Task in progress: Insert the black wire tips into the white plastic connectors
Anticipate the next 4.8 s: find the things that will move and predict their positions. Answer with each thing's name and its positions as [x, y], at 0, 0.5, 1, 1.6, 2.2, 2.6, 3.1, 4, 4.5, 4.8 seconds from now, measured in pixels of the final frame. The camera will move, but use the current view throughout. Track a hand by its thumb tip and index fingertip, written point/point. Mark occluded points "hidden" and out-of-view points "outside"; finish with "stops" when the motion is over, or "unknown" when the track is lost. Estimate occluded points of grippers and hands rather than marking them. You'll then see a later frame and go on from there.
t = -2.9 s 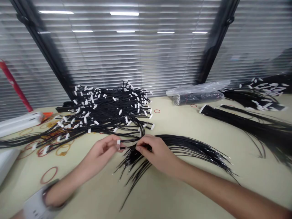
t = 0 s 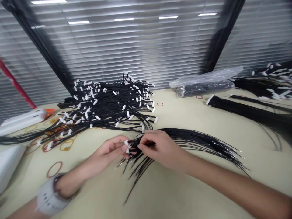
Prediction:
white plastic connector with attached black wires: [127, 145] [128, 147] [126, 156] [126, 154] [127, 158] [129, 156] [129, 152] [128, 150] [127, 148] [126, 147]
left hand: [129, 145]/[133, 147] [130, 148]/[132, 147] [130, 159]/[125, 160] [131, 156]/[128, 159] [131, 161]/[128, 163] [133, 158]/[132, 162] [133, 151]/[132, 156] [132, 152]/[131, 155] [131, 148]/[131, 150] [130, 145]/[131, 149]
right hand: [141, 146]/[142, 150] [142, 147]/[142, 150] [138, 152]/[141, 157] [134, 149]/[138, 155] [134, 153]/[138, 160] [135, 156]/[137, 160] [139, 148]/[132, 138] [134, 152]/[136, 157] [138, 148]/[136, 154] [141, 146]/[142, 154]

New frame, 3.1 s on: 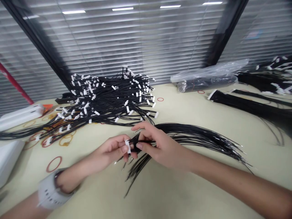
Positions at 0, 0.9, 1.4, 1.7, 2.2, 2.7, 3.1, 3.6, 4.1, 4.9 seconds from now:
left hand: [133, 146]/[132, 151] [131, 147]/[131, 150] [130, 143]/[131, 145] [129, 140]/[131, 144] [129, 141]/[131, 145] [130, 143]/[131, 146] [130, 145]/[131, 148] [131, 147]/[130, 150] [131, 153]/[131, 156] [132, 146]/[133, 150]
right hand: [139, 143]/[131, 133] [134, 147]/[135, 152] [138, 143]/[136, 149] [141, 141]/[142, 149] [142, 141]/[143, 149] [144, 144]/[144, 150] [143, 143]/[143, 150] [144, 146]/[143, 153] [141, 149]/[141, 157] [140, 140]/[141, 142]

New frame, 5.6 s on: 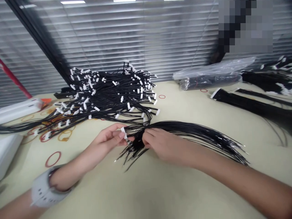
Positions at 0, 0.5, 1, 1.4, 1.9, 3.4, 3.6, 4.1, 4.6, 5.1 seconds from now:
white plastic connector with attached black wires: [124, 133] [125, 135] [126, 136] [126, 135] [127, 138] [132, 144] [132, 146] [134, 147] [134, 138] [127, 134]
left hand: [126, 132]/[129, 127] [130, 134]/[131, 132] [130, 135]/[134, 134] [130, 134]/[133, 133] [131, 137]/[134, 136] [133, 146]/[135, 143] [134, 148]/[134, 148] [134, 149]/[135, 153] [135, 143]/[136, 144] [130, 136]/[131, 137]
right hand: [151, 144]/[148, 149] [143, 138]/[143, 144] [145, 136]/[146, 143] [146, 136]/[147, 143] [144, 137]/[145, 145] [139, 148]/[140, 145] [139, 150]/[141, 148] [143, 149]/[142, 154] [142, 141]/[142, 146] [142, 153]/[140, 155]

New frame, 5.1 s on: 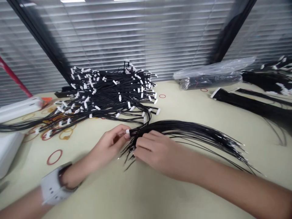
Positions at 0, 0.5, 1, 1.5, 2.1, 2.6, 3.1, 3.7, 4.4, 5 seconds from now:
white plastic connector with attached black wires: [128, 132] [126, 131] [126, 132] [127, 134] [127, 133] [127, 134] [128, 135] [127, 134] [128, 136] [127, 138]
left hand: [131, 134]/[132, 135] [130, 131]/[128, 130] [129, 132]/[129, 132] [130, 133]/[130, 132] [130, 133]/[130, 132] [130, 135]/[130, 133] [130, 136]/[132, 135] [131, 135]/[131, 135] [131, 137]/[131, 136] [131, 139]/[132, 141]
right hand: [143, 150]/[140, 153] [150, 137]/[147, 142] [154, 132]/[147, 137] [151, 134]/[146, 138] [151, 134]/[147, 139] [152, 133]/[147, 139] [152, 132]/[147, 137] [153, 134]/[147, 139] [149, 135]/[147, 141] [137, 148]/[134, 140]

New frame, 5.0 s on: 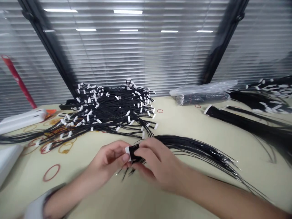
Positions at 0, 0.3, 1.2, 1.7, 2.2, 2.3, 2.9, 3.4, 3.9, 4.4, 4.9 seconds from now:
white plastic connector with attached black wires: [129, 153] [118, 145] [85, 117] [113, 134] [121, 139] [120, 141] [123, 147] [126, 145] [129, 148] [129, 148] [130, 150]
black wire with metal tip: hidden hidden hidden hidden hidden hidden [142, 145] [139, 146] [140, 148] [139, 150] [139, 150]
left hand: [132, 154]/[133, 156] [118, 147]/[121, 141] [88, 117]/[92, 112] [116, 136]/[116, 130] [123, 140]/[124, 139] [124, 143]/[126, 139] [128, 149]/[127, 145] [131, 147]/[131, 142] [133, 149]/[132, 141] [133, 150]/[133, 142] [134, 151]/[134, 143]
right hand: [137, 163]/[135, 155] [160, 132]/[150, 128] [175, 108]/[180, 109] [172, 126]/[186, 125] [141, 162]/[140, 164] [141, 163]/[139, 168] [148, 145]/[144, 148] [144, 146]/[142, 151] [144, 147]/[143, 151] [144, 149]/[143, 153] [142, 149]/[143, 151]

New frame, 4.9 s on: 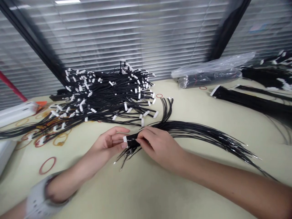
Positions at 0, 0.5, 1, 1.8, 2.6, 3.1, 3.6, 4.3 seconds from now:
white plastic connector with attached black wires: [125, 141] [127, 142] [127, 143] [128, 144] [131, 145] [131, 145] [131, 141] [129, 141]
left hand: [130, 142]/[130, 132] [131, 143]/[131, 133] [132, 145]/[131, 134] [133, 146]/[132, 135] [134, 149]/[135, 142] [134, 148]/[135, 143] [134, 144]/[135, 129] [133, 144]/[134, 130]
right hand: [139, 139]/[140, 141] [139, 140]/[139, 143] [139, 141]/[140, 145] [139, 142]/[138, 147] [139, 142]/[139, 147] [140, 143]/[138, 147] [140, 142]/[137, 146] [141, 141]/[136, 135]

